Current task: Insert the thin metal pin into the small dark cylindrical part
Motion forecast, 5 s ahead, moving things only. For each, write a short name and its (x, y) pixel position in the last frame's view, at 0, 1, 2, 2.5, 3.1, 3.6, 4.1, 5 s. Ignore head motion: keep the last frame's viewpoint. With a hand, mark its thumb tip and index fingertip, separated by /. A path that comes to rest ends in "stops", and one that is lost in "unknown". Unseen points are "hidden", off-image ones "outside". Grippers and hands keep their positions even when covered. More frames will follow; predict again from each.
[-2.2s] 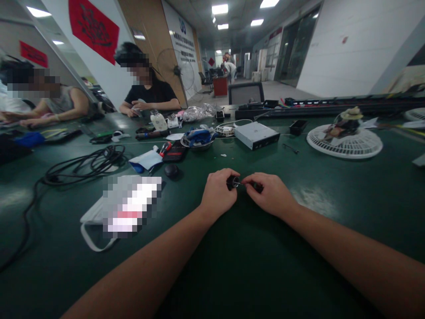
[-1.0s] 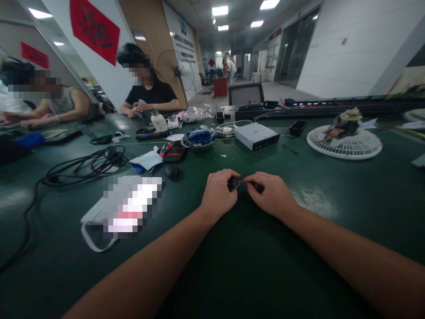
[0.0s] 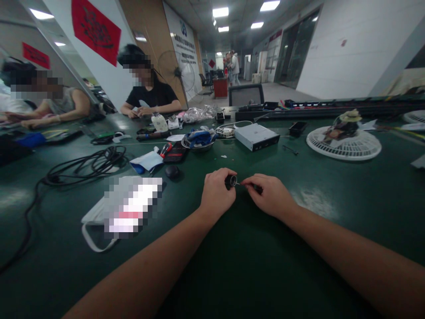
small dark cylindrical part: (230, 181) (233, 185) (232, 183) (233, 183) (229, 180) (228, 180) (236, 187) (237, 189)
left hand: (230, 186)/(237, 177) (231, 186)/(243, 180) (234, 185)/(239, 175) (230, 184)/(240, 176) (229, 183)/(236, 173) (229, 182)/(235, 173) (240, 190)/(245, 183) (242, 191)/(247, 184)

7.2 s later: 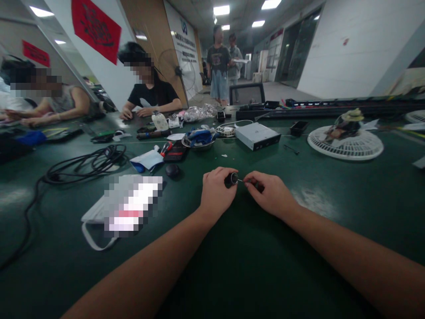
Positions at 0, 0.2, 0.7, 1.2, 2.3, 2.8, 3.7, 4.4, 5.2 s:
small dark cylindrical part: (231, 179) (233, 182) (233, 182) (234, 184) (233, 183) (232, 181) (232, 182) (232, 181) (236, 186)
thin metal pin tool with dark handle: (252, 183) (253, 187) (252, 187) (252, 189) (252, 188) (251, 187) (244, 198) (246, 202) (252, 183)
left hand: (234, 182)/(239, 174) (235, 184)/(241, 175) (235, 184)/(241, 175) (235, 185)/(243, 177) (232, 185)/(242, 174) (230, 184)/(240, 173) (231, 185)/(238, 173) (230, 186)/(238, 175) (237, 188)/(244, 181)
right hand: (248, 186)/(244, 184) (247, 189)/(242, 187) (247, 189)/(242, 187) (247, 190)/(242, 188) (247, 189)/(243, 188) (247, 188)/(244, 187) (241, 201)/(239, 198) (238, 207)/(240, 206) (245, 187)/(242, 183)

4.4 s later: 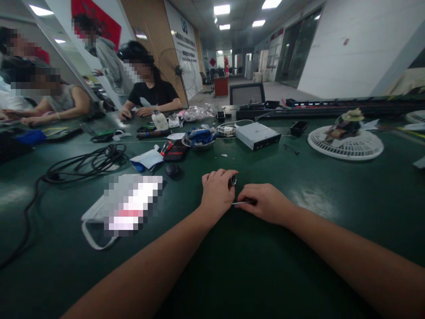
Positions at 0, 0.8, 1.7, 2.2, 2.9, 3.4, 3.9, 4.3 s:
small dark cylindrical part: (232, 181) (236, 185) (238, 187) (238, 188) (238, 189) (238, 188) (238, 188) (232, 177)
thin metal pin tool with dark handle: (246, 202) (252, 183) (253, 183) (250, 185) (249, 183) (250, 182) (250, 183) (252, 179)
left hand: (230, 186)/(238, 175) (237, 188)/(244, 180) (240, 190)/(247, 183) (241, 190)/(247, 184) (241, 191)/(246, 184) (241, 190)/(246, 185) (240, 190)/(246, 184) (234, 178)/(237, 172)
right hand: (238, 207)/(240, 205) (245, 186)/(242, 183) (245, 186)/(246, 187) (246, 187)/(245, 187) (247, 187)/(246, 187) (247, 188)/(246, 188) (246, 187)/(245, 187) (249, 182)/(246, 180)

